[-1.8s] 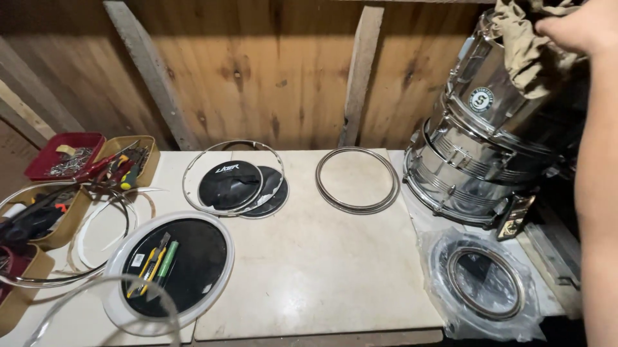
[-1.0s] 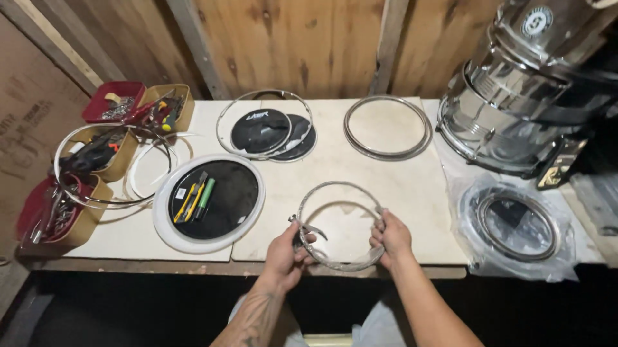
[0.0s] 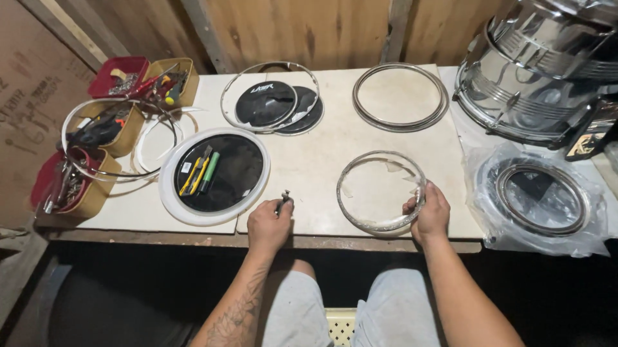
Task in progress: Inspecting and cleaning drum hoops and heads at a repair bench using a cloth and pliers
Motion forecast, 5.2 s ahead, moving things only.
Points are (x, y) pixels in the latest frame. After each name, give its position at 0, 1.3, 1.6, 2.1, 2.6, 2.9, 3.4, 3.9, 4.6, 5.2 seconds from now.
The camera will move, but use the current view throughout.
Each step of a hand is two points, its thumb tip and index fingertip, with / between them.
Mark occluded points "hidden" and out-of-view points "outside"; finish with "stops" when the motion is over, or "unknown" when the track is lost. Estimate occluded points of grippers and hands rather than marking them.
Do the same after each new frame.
metal drumhead hoop with torn film scraps: (380, 192) (381, 193) (378, 194) (372, 198) (373, 201) (373, 204) (372, 205) (374, 207) stops
dark metal pincer pliers: (283, 202) (295, 200) (295, 201) (295, 200) (296, 200) (296, 200) (298, 201) stops
left hand: (289, 203)/(285, 205) (287, 198)/(297, 206) (287, 200)/(298, 207) (287, 200)/(298, 206) (287, 199)/(298, 205) (289, 201)/(298, 206) stops
right hand: (431, 183)/(422, 184) (428, 184)/(419, 186) (430, 189)/(420, 183) (423, 189)/(414, 189) (421, 186)/(416, 195) (421, 188)/(410, 195) (419, 184)/(415, 183) (416, 185)/(411, 184) (416, 185)/(412, 184) (419, 185)/(416, 194)

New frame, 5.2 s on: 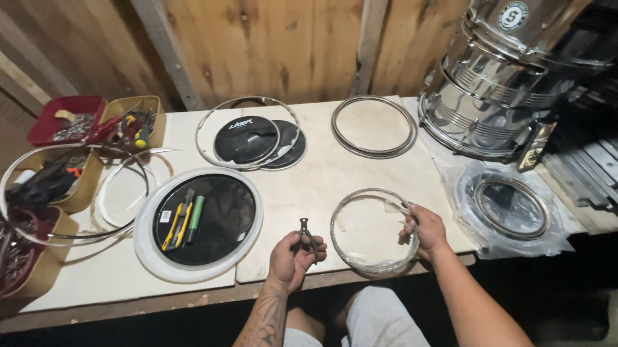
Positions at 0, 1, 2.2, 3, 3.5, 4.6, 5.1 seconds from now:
metal drumhead hoop with torn film scraps: (375, 230) (353, 223) (351, 211) (347, 182) (364, 166) (366, 157) (371, 156)
dark metal pincer pliers: (305, 235) (302, 234) (305, 232) (283, 209) (290, 188) (310, 231) (331, 232)
left hand: (298, 235)/(306, 243) (298, 234)/(305, 236) (305, 230)/(311, 234) (304, 216)/(296, 218) (310, 201)/(299, 201) (320, 233)/(318, 234) (328, 253)/(341, 240)
right hand: (410, 205)/(409, 213) (391, 204)/(390, 211) (389, 190)/(386, 197) (406, 175)/(394, 177) (428, 146)/(421, 165) (437, 148)/(417, 167) (441, 149)/(420, 170)

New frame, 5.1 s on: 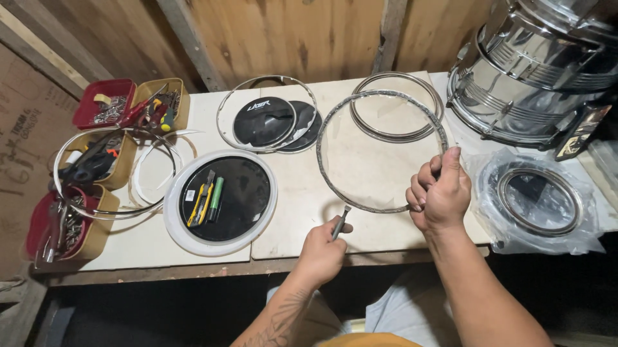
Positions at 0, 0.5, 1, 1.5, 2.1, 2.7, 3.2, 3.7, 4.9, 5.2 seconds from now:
metal drumhead hoop with torn film scraps: (382, 151) (376, 159) (371, 164) (374, 166) (375, 162) (381, 160) (371, 168) (376, 167) (378, 163) (372, 172)
left hand: (336, 244)/(350, 231) (340, 247)/(352, 233) (347, 240)/(354, 234) (345, 238)/(346, 242) (345, 237)/(345, 247) (347, 255)/(360, 244) (351, 246)/(357, 242) (347, 242)/(347, 249) (356, 243)/(363, 240) (355, 240)/(358, 244)
right hand: (459, 147)/(435, 168) (454, 156)/(429, 177) (445, 163)/(422, 191) (448, 167)/(425, 188) (451, 156)/(430, 175) (462, 159)/(438, 179) (448, 169)/(426, 192) (454, 168)/(431, 188) (458, 171)/(433, 196) (450, 187)/(426, 209)

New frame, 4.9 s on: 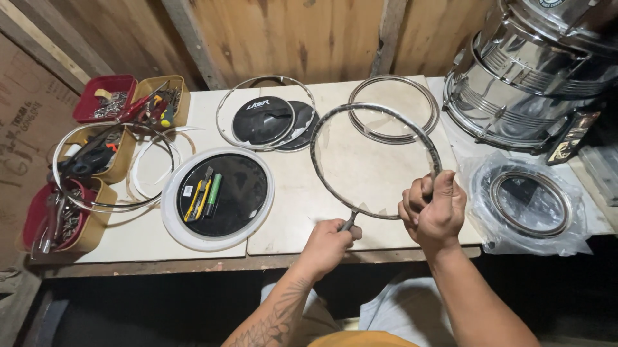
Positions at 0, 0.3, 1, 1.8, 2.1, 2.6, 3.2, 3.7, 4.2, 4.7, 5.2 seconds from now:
dark metal pincer pliers: (349, 224) (348, 222) (332, 217) (339, 221) (340, 220) (338, 220) (339, 219) (344, 221) stops
left hand: (352, 240)/(359, 238) (351, 237)/(354, 241) (332, 232)/(331, 237) (338, 234)/(346, 235) (340, 234)/(346, 236) (336, 232)/(339, 237) (338, 233)/(342, 235) (346, 237)/(352, 238) (348, 235)/(351, 240) (346, 233)/(347, 238) (344, 236)/(346, 241)
right hand: (452, 169)/(428, 194) (445, 185)/(421, 207) (453, 160)/(424, 174) (451, 149)/(430, 179) (441, 158)/(420, 189) (440, 163)/(420, 198) (453, 152)/(431, 179) (451, 155)/(430, 183) (444, 166)/(425, 201) (439, 173)/(421, 206) (454, 158)/(434, 183)

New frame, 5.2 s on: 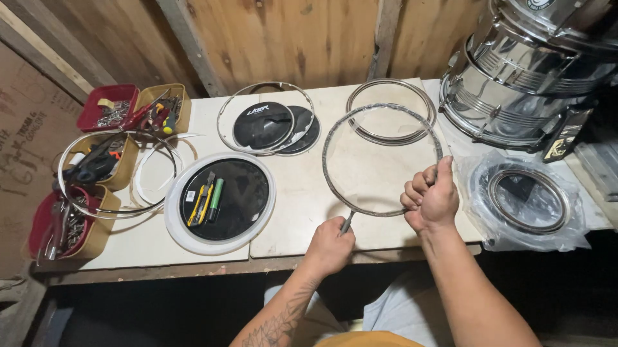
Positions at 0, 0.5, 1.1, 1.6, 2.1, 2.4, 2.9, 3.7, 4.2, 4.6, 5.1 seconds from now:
metal drumhead hoop with torn film scraps: (382, 159) (391, 151) (373, 164) (385, 157) (370, 162) (368, 166) (376, 158) (377, 160) (380, 157) (376, 161) (371, 163)
left hand: (345, 236)/(347, 241) (351, 238)/(362, 234) (353, 233)/(358, 237) (354, 234)/(356, 238) (353, 239)/(362, 237) (356, 235)/(358, 238) (347, 233)/(349, 239) (346, 232)/(352, 235) (343, 236)/(347, 240) (347, 235)/(353, 238) (351, 239)/(355, 241)
right hand: (450, 156)/(432, 181) (465, 155)/(443, 180) (444, 172)/(427, 205) (455, 160)/(435, 188) (438, 167)/(420, 199) (434, 174)/(417, 206) (445, 165)/(419, 186) (449, 160)/(428, 190) (451, 153)/(432, 179) (446, 161)/(426, 191) (439, 165)/(422, 198)

